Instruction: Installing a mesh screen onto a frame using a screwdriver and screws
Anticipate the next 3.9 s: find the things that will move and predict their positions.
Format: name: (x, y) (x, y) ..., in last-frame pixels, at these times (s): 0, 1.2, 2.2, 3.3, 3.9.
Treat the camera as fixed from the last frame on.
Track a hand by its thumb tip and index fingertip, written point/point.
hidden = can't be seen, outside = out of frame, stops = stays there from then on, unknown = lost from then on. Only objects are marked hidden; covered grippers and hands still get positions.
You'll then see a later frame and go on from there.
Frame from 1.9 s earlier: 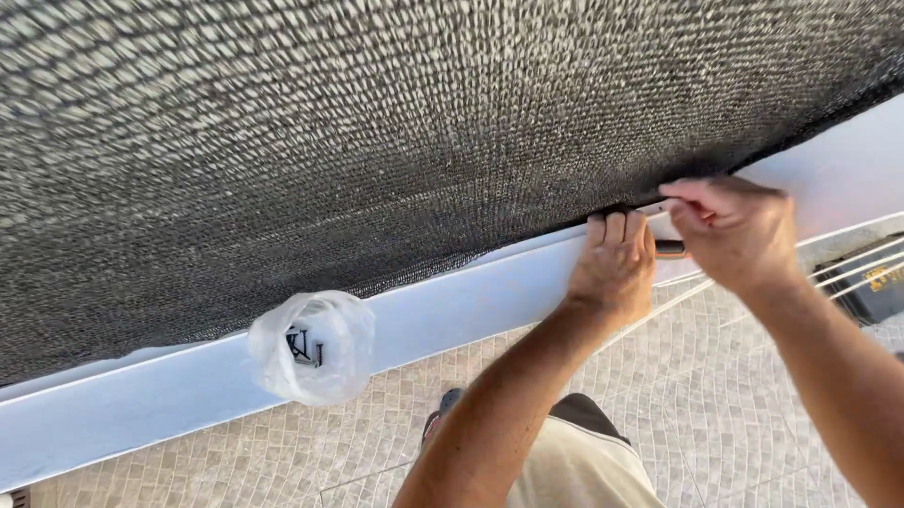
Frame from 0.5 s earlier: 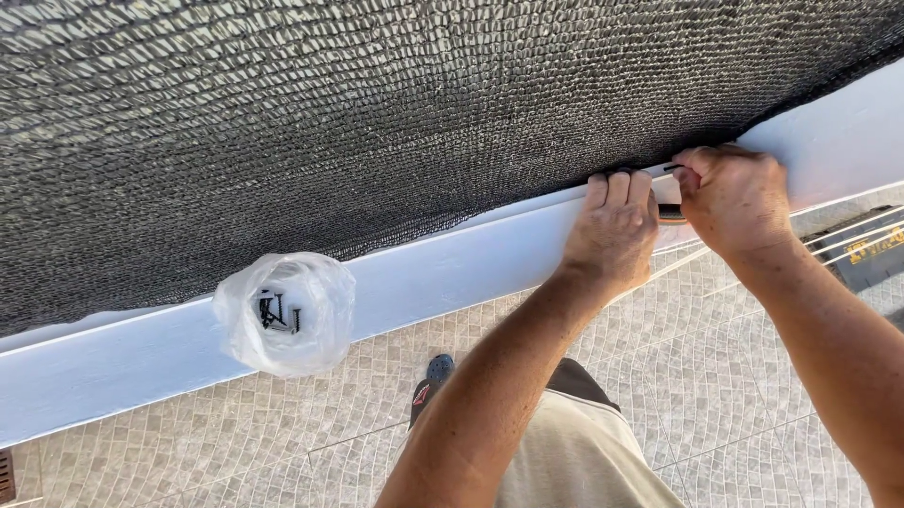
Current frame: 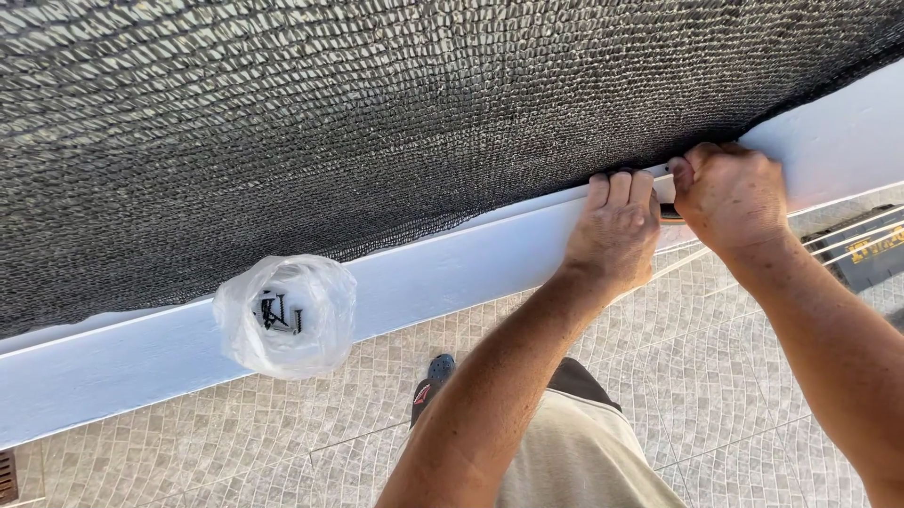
right hand: (676, 160)/(699, 170) (692, 165)/(683, 157) (677, 160)/(684, 167) (662, 171)/(698, 180) (695, 174)/(680, 160)

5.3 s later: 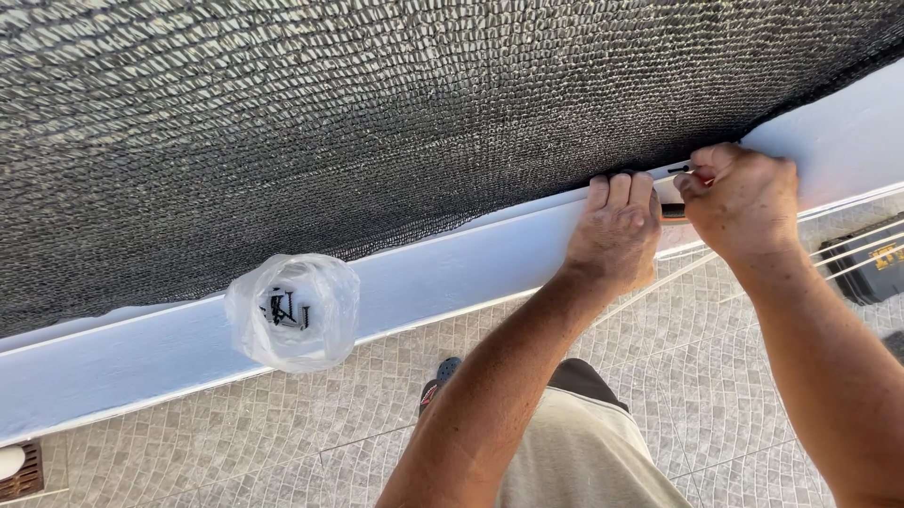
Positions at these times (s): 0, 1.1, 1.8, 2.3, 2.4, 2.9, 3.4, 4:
right hand: (684, 178)/(692, 178) (696, 176)/(689, 167) (692, 169)/(682, 169) (666, 156)/(697, 181) (664, 156)/(697, 182) (663, 182)/(705, 198) (688, 175)/(679, 171) (665, 158)/(697, 186)

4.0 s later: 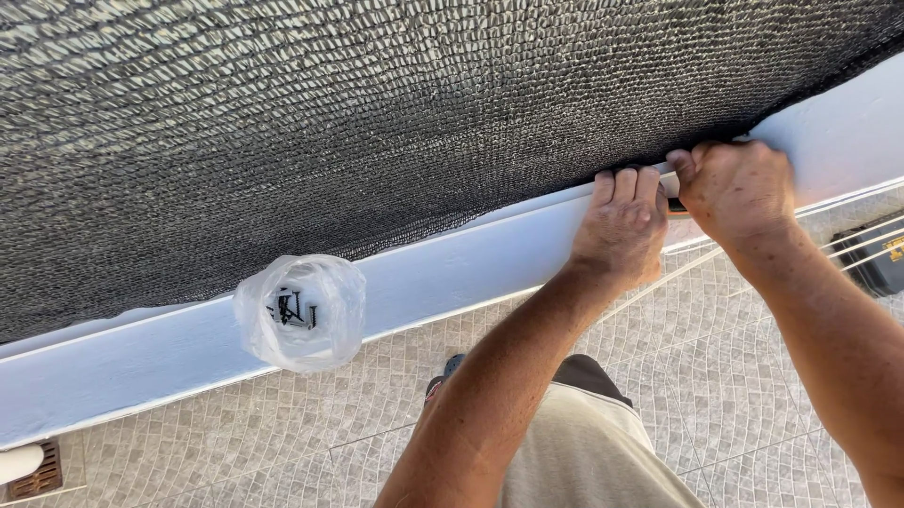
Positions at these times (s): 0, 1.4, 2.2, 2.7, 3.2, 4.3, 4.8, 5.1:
right hand: (673, 150)/(706, 178) (667, 172)/(712, 183) (688, 153)/(711, 165) (664, 157)/(711, 179) (701, 169)/(696, 158) (675, 172)/(717, 184) (698, 165)/(702, 169) (684, 153)/(708, 169)

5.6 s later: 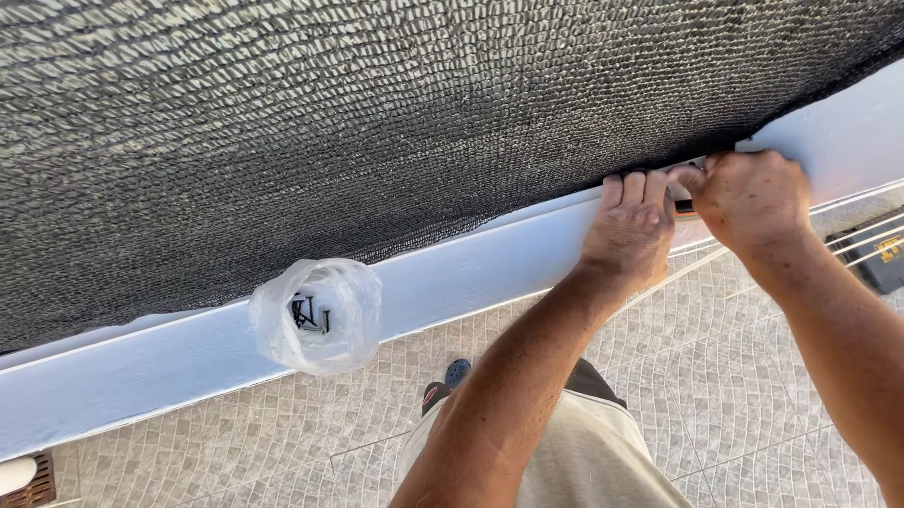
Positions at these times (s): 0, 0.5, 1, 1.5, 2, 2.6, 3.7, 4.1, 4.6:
black and orange screwdriver: (684, 207) (684, 207) (684, 207) (684, 207) (687, 220) (761, 257) (568, 294) (568, 294) (508, 312)
long white frame strip: (398, 257) (399, 258) (401, 256) (402, 252) (405, 245) (401, 248) (398, 239) (388, 244) (390, 250)
left hand: (652, 241)/(667, 188) (653, 241)/(658, 197) (654, 236)/(661, 196) (654, 242)/(657, 195) (668, 240)/(652, 196) (652, 209)/(643, 188) (633, 189)/(637, 175) (642, 188)/(637, 190) (655, 190)/(646, 181)
right hand: (670, 167)/(717, 185) (705, 171)/(704, 175) (685, 152)/(712, 179) (693, 173)/(720, 186) (677, 227)/(677, 211) (773, 267)/(745, 270) (649, 190)/(653, 176) (641, 264)/(648, 255) (507, 313)/(488, 298)

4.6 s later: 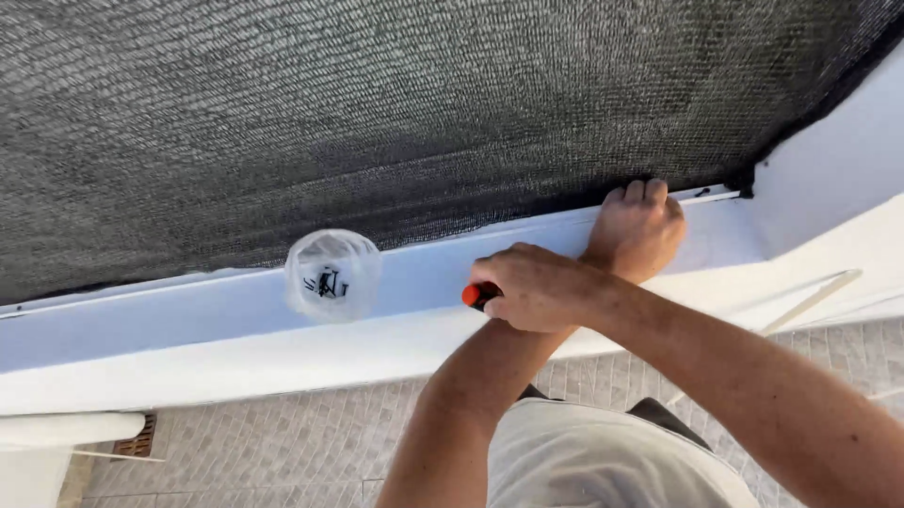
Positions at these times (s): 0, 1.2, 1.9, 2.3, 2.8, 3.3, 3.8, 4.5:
black and orange screwdriver: (482, 295) (751, 505) outside (718, 478) (710, 478) hidden hidden hidden
long white frame strip: (410, 246) (671, 204) (663, 205) (659, 209) (657, 209) (572, 240) (569, 236) (560, 223)
left hand: (667, 214)/(659, 205) (643, 213)/(648, 217) (637, 213)/(647, 214) (641, 212)/(648, 213) (639, 214)/(646, 214) (644, 216)/(653, 215) (664, 213)/(658, 212) (671, 207)/(657, 207)
right hand: (486, 301)/(474, 287) outside/(730, 492) outside/(708, 481) (710, 501)/(694, 471) (716, 490)/(691, 462) (710, 478)/(712, 443) (670, 452)/(671, 460) (720, 383)/(720, 374)

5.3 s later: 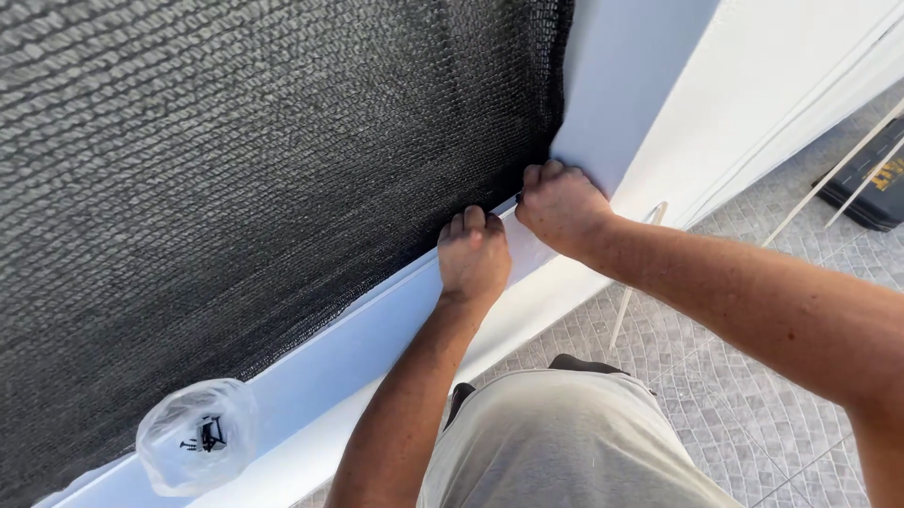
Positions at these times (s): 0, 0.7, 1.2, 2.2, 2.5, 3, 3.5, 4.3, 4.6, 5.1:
long white frame strip: (332, 327) (318, 334) (306, 339) (310, 349) (311, 350) (317, 347) (317, 346) (317, 341) (315, 343) (312, 348)
black mesh screen: (254, 176) (254, 176) (273, 236) stops
left hand: (491, 229)/(490, 224) (498, 233)/(497, 231) (497, 231)/(499, 229) (505, 214)/(512, 223) (507, 216)/(515, 223) (510, 214)/(516, 208) (515, 212)/(521, 201) (511, 207)/(517, 204) (511, 204)/(517, 203) (506, 207)/(514, 211)
right hand: (537, 204)/(543, 205) (554, 190)/(561, 196) (554, 189)/(555, 187) (564, 182)/(577, 194) (567, 182)/(580, 195) (569, 177)/(577, 191) (569, 180)/(575, 192) (556, 179)/(528, 183) (552, 179)/(532, 185) (545, 177)/(541, 189)

